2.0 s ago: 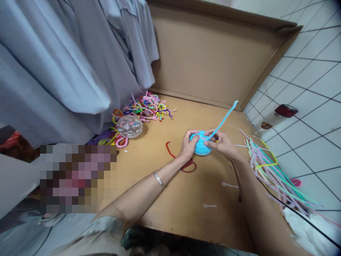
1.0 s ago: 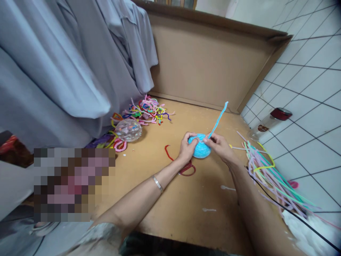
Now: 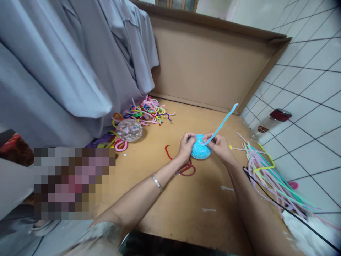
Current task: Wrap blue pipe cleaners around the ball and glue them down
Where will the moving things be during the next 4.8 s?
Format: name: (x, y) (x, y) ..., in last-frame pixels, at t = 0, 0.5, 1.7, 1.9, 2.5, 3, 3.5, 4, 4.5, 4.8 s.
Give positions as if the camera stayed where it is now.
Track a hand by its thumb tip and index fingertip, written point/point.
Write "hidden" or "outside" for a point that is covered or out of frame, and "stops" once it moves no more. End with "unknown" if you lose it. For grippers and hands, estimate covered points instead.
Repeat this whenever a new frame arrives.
left hand: (195, 139)/(194, 137) (195, 139)/(194, 138) (195, 141)/(192, 139) (196, 140)/(192, 138) (195, 140)/(196, 137) (209, 160)/(202, 140) (206, 155)/(201, 137) (203, 156)/(201, 138) stops

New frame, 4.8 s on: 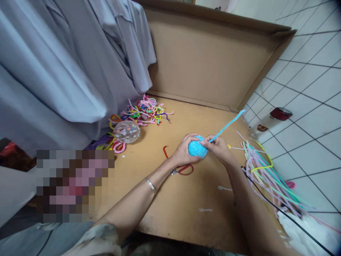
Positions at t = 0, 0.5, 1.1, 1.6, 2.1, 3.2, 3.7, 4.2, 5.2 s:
left hand: (200, 159)/(200, 141) (195, 143)/(198, 142) (195, 148)/(197, 142) stops

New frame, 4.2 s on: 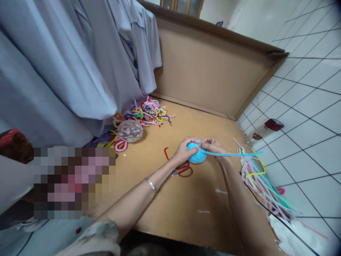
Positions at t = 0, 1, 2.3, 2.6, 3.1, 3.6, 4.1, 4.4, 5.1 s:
left hand: (197, 149)/(199, 144) (196, 149)/(195, 144) (197, 149)/(195, 145) (197, 149)/(195, 145) (197, 149)/(197, 148) (196, 148)/(198, 148) (202, 160)/(200, 148) (202, 163)/(200, 147) (200, 157)/(197, 144)
right hand: (199, 145)/(202, 145) (199, 145)/(202, 144) (199, 145)/(203, 145) (197, 145)/(203, 145) (199, 144)/(203, 144) (214, 158)/(212, 155) (208, 156)/(206, 155) (206, 150)/(205, 153) (198, 146)/(194, 147)

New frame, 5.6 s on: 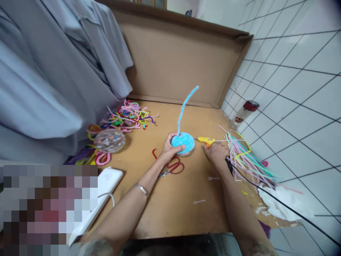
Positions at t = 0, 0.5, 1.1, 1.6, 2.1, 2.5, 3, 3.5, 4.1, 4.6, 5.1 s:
ball wrapped in blue pipe cleaner: (183, 144) (183, 146) (185, 149) stops
yellow hot glue gun: (207, 142) (212, 130) (203, 132) (203, 133) (204, 134) stops
left hand: (185, 147)/(178, 135) (185, 149)/(180, 136) (185, 154)/(185, 139) (186, 155)/(186, 140) stops
right hand: (204, 144)/(213, 145) (211, 138)/(217, 133) (206, 139)/(208, 135) (206, 139)/(208, 135) (208, 139)/(209, 134) stops

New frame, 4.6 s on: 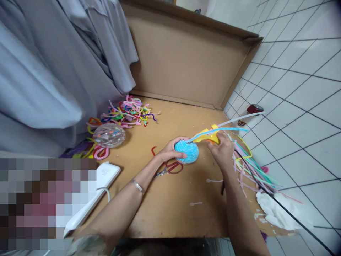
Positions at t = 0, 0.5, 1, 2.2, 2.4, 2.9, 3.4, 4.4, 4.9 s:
yellow hot glue gun: (208, 135) (208, 135) (208, 135) (208, 142) (214, 144) stops
left hand: (186, 157)/(188, 141) (187, 158)/(188, 141) (187, 158)/(188, 142) (188, 154)/(187, 138) (188, 154)/(187, 138) (187, 153)/(187, 138) (187, 155)/(187, 139) (184, 143)/(185, 141) (185, 144)/(185, 141)
right hand: (210, 141)/(210, 137) (211, 141)/(210, 138) (211, 142)/(210, 138) (207, 146)/(213, 146) (203, 144)/(208, 141) (191, 136)/(192, 140) (190, 139)/(192, 142) (188, 142)/(191, 144) (188, 142)/(191, 144)

